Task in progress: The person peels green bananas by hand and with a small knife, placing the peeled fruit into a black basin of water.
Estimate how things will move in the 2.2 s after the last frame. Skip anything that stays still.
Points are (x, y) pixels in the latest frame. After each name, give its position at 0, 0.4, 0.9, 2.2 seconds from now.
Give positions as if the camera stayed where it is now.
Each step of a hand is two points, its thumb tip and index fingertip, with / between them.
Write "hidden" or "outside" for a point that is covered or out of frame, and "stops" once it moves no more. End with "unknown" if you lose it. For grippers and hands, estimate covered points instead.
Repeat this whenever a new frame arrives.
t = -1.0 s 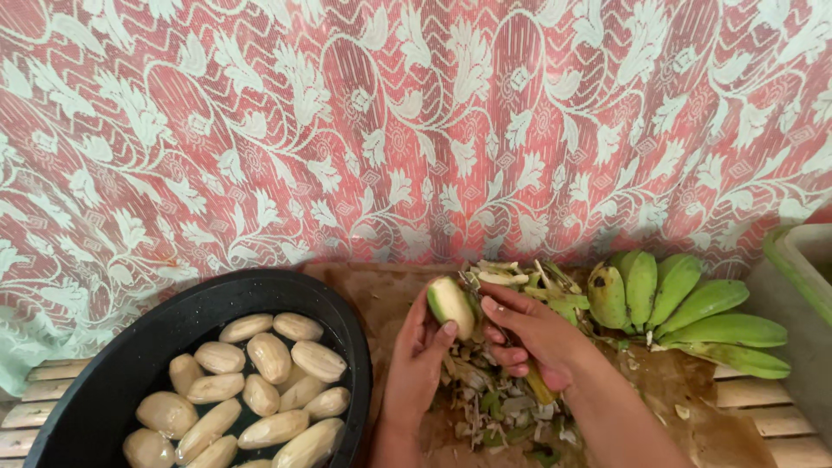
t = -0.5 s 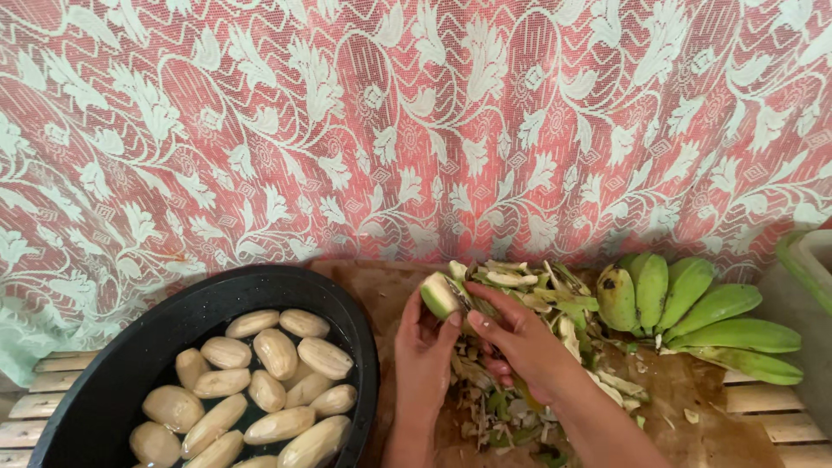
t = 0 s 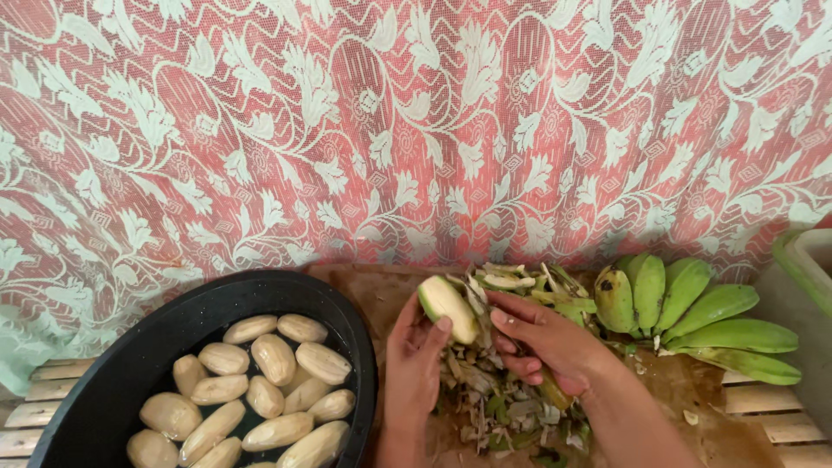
partly peeled green banana: (447, 308) (430, 301) (429, 300) (459, 310)
small knife with yellow handle: (520, 354) (483, 336) (485, 343) (524, 354)
left hand: (445, 319)/(433, 286) (427, 307)/(415, 288) (430, 308)/(418, 282) (460, 322)/(445, 285)
right hand: (497, 315)/(481, 293) (463, 339)/(460, 300) (466, 339)/(462, 303) (498, 313)/(483, 304)

